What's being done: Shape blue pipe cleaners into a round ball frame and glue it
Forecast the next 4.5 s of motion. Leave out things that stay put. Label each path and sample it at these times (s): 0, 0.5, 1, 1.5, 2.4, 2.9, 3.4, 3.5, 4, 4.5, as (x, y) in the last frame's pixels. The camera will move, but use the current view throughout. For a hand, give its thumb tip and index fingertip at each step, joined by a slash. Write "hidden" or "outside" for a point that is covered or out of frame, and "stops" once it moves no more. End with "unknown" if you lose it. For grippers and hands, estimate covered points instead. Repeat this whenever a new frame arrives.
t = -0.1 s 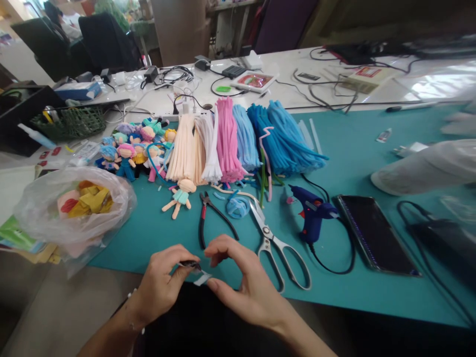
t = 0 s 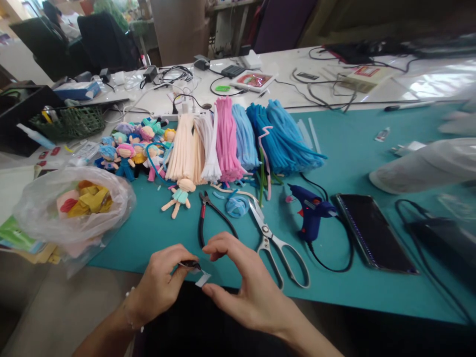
small white-edged packet with dark contents: (190, 266) (195, 278) (197, 281) (191, 274) (186, 258) (183, 259) (185, 283) (186, 267) (186, 249) (190, 245)
left hand: (188, 259)/(199, 263) (194, 273)/(194, 287) (190, 276)/(195, 292) (190, 272)/(190, 286) (182, 253)/(181, 243) (189, 261)/(182, 246) (186, 288)/(181, 285) (188, 268)/(184, 264) (182, 256)/(186, 260) (183, 251)/(189, 259)
right hand: (206, 281)/(205, 254) (204, 272)/(209, 283) (208, 275)/(207, 287) (200, 272)/(202, 282) (200, 258)/(199, 267) (195, 257)/(192, 267) (190, 278)/(193, 288) (192, 267)/(194, 278) (196, 252)/(196, 262) (196, 251)/(194, 258)

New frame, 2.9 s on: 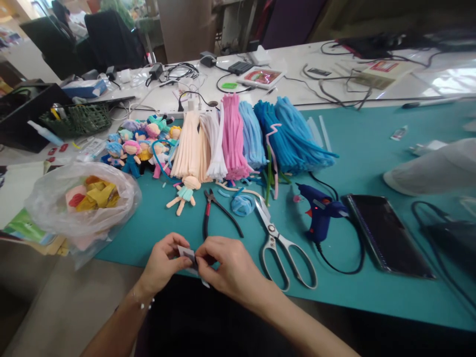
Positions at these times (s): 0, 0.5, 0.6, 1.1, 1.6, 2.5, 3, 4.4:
small white-edged packet with dark contents: (188, 256) (190, 279) (191, 263) (192, 246) (196, 242) (196, 239) (195, 244) (193, 244)
left hand: (194, 258)/(187, 243) (192, 284)/(187, 280) (193, 265)/(190, 261) (188, 252)/(191, 257) (188, 248)/(194, 256) (189, 243)/(193, 245) (190, 240)/(195, 248) (187, 240)/(189, 249)
right hand: (200, 254)/(198, 264) (196, 274)/(199, 284) (197, 263)/(200, 275) (201, 250)/(201, 259) (201, 248)/(199, 255) (202, 242)/(201, 251) (203, 242)/(200, 249) (198, 238)/(197, 248)

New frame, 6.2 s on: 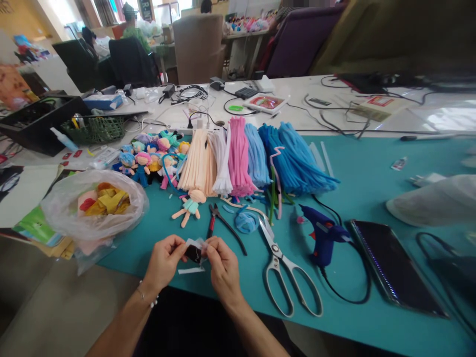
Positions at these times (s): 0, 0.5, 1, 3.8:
left hand: (188, 242)/(185, 250) (181, 236)/(179, 242) (183, 242)/(183, 247) unknown
right hand: (210, 242)/(208, 257) (209, 234)/(206, 246) (205, 244)/(208, 249) unknown

